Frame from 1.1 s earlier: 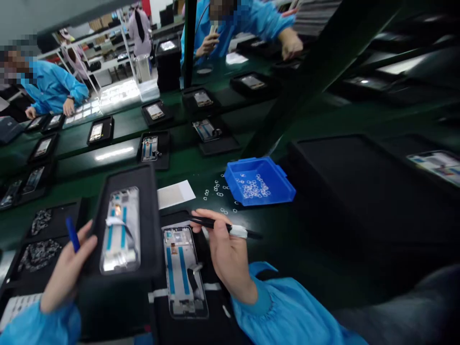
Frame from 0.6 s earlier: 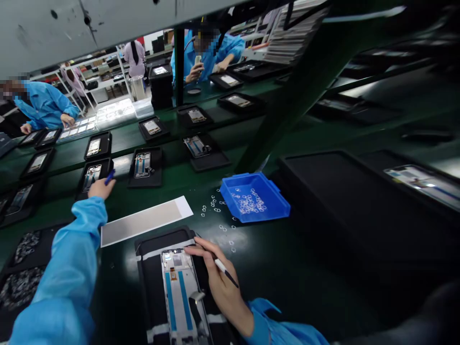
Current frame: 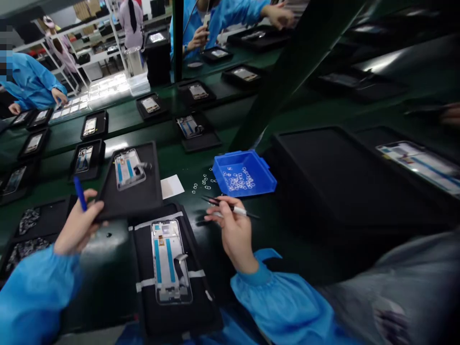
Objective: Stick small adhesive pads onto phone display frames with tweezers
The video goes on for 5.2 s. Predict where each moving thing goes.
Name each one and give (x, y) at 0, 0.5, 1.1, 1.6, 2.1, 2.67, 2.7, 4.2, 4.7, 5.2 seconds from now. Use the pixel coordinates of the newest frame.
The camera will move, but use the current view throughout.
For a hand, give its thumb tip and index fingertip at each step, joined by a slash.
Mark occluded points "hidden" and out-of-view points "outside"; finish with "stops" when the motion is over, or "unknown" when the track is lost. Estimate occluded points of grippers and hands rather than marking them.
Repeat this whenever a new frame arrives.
black tray with phone display frame: (132, 180) (168, 268) (168, 268) (168, 268) (168, 268) (168, 268) (168, 268) (168, 268) (168, 275) (106, 169)
blue pen-like tool: (80, 194) (83, 308) (166, 197) (167, 196) (141, 206) (146, 212) (146, 212) (157, 213) (138, 320) (81, 171)
black tweezers with white tape: (231, 208) (215, 184) (186, 170) (188, 172) (174, 203) (172, 204) (172, 204) (170, 210) (210, 242) (207, 237)
left hand: (102, 200)/(97, 196) (107, 288)/(109, 287) (159, 197)/(170, 192) (160, 197)/(171, 192) (148, 211)/(145, 220) (150, 215)/(148, 226) (151, 216)/(148, 226) (150, 217)/(150, 217) (140, 320)/(134, 277) (96, 172)/(94, 172)
right hand: (220, 201)/(218, 201) (196, 178)/(201, 183) (175, 172)/(181, 175) (177, 166)/(184, 172) (156, 206)/(167, 209) (157, 207)/(164, 212) (157, 207)/(164, 212) (158, 212)/(167, 217) (198, 231)/(200, 242) (189, 226)/(182, 217)

